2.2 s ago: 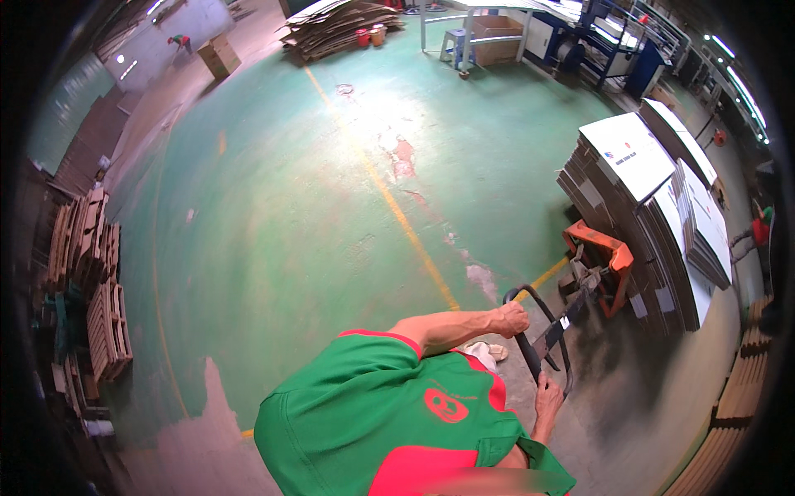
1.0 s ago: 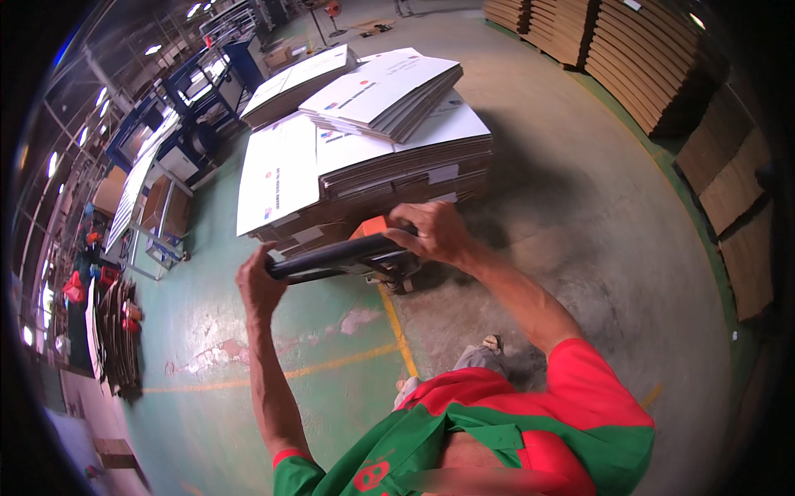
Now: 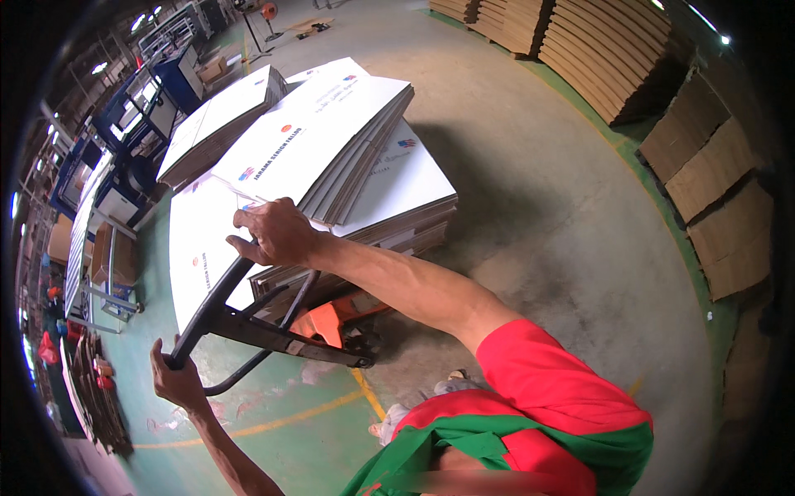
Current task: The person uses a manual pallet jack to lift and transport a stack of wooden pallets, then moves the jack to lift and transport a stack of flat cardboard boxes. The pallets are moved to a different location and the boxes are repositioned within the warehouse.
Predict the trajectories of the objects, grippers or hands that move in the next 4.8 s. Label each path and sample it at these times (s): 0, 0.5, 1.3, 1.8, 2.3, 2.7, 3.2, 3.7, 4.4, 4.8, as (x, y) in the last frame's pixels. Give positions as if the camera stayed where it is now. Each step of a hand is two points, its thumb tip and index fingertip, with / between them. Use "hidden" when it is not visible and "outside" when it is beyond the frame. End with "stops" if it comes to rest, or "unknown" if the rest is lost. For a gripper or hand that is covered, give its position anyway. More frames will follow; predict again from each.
orange manual pallet jack: (325, 327) (305, 357) (375, 298) (264, 334) (173, 351) (155, 362) (140, 355) (125, 373) (136, 377) (115, 403)
stack of flat white cardboard boxes: (311, 186) (282, 242) (380, 205) (260, 276) (162, 302) (146, 302) (134, 277) (113, 293) (132, 311) (103, 350)
left hand: (173, 337)/(158, 340) (185, 368)/(174, 369) (247, 325)/(237, 320) (189, 338)/(183, 335) (124, 341)/(118, 338) (105, 354)/(99, 350) (83, 367)/(78, 365) (80, 392)/(76, 392) (86, 367)/(80, 364) (71, 388)/(66, 384)
right hand: (233, 238)/(245, 226) (220, 278)/(227, 265) (303, 241)/(304, 231) (208, 283)/(210, 275) (130, 292)/(135, 287) (107, 301)/(112, 294) (80, 317)/(84, 310) (70, 340)/(73, 334) (83, 333)/(87, 328) (66, 362)/(70, 357)

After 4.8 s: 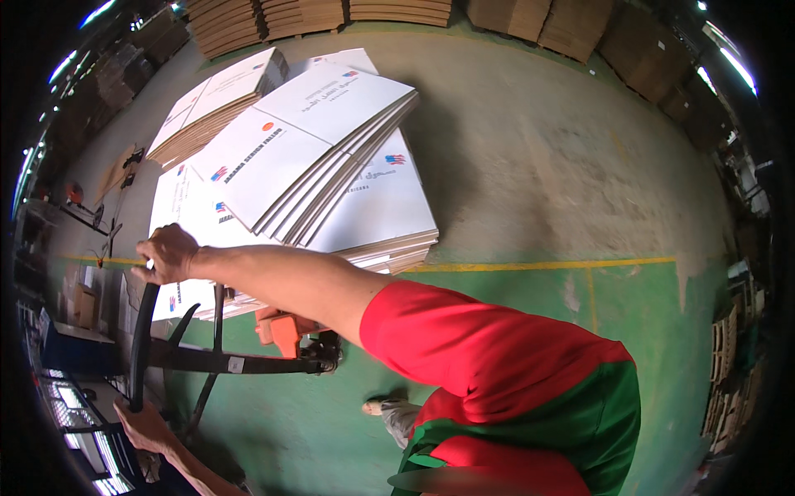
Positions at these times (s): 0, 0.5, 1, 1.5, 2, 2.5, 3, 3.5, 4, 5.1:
orange manual pallet jack: (288, 340) (239, 431) (232, 446) (223, 434) (257, 400) (258, 395) (245, 402) (255, 396) (247, 398) (219, 370)
stack of flat white cardboard boxes: (296, 180) (205, 282) (177, 340) (164, 326) (181, 276) (186, 271) (171, 278) (177, 271) (178, 273) (191, 252)
left hand: (132, 398)/(118, 394) (111, 414)/(101, 416) (116, 386)/(105, 389) (132, 323)/(121, 323) (205, 285)/(189, 280) (210, 280)/(198, 276) (189, 282)/(176, 283) (204, 271)/(192, 267) (199, 273)/(187, 270) (147, 234)/(137, 229)
right hand: (140, 273)/(154, 261) (117, 325)/(131, 315) (148, 325)/(163, 319) (216, 375)/(226, 368) (368, 357)/(380, 353) (391, 345)/(402, 337) (354, 363)/(365, 352) (362, 349)/(372, 343) (348, 353)/(359, 348) (201, 301)/(219, 306)

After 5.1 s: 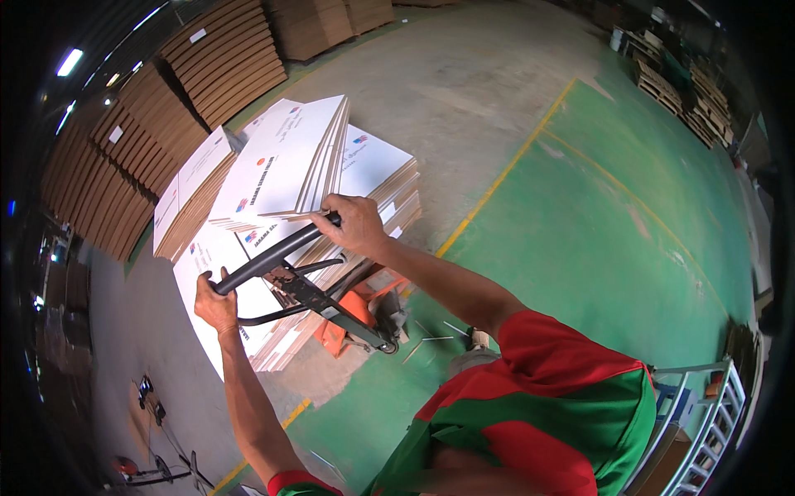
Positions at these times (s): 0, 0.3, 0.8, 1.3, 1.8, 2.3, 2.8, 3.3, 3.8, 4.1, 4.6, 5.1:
orange manual pallet jack: (353, 312) (350, 314) (343, 311) (345, 326) (362, 315) (345, 330) (346, 323) (353, 279) (346, 311) (349, 302) stops
stack of flat white cardboard boxes: (283, 217) (286, 213) (286, 207) (287, 209) (293, 218) (273, 233) (278, 224) (301, 174) (267, 208) (281, 192) (279, 204) (271, 209)
left hand: (224, 267)/(211, 273) (216, 269)/(203, 274) (196, 283)/(185, 278) (208, 408)/(198, 406) (338, 479)/(329, 482) (405, 450)/(397, 453) (415, 438)/(404, 445) (425, 414)/(410, 417) (442, 408)/(430, 409) (444, 401)/(433, 400) (470, 426)/(461, 423) (405, 476)/(378, 470)
right hand: (317, 216)/(331, 211) (306, 219)/(324, 214) (269, 218)/(284, 213) (243, 287)/(259, 279) (390, 392)/(394, 373) (427, 388)/(414, 366) (439, 382)/(422, 360) (458, 350)/(448, 328) (472, 377)/(456, 356) (478, 367)/(463, 344) (489, 361)/(479, 338) (440, 364)/(420, 330)

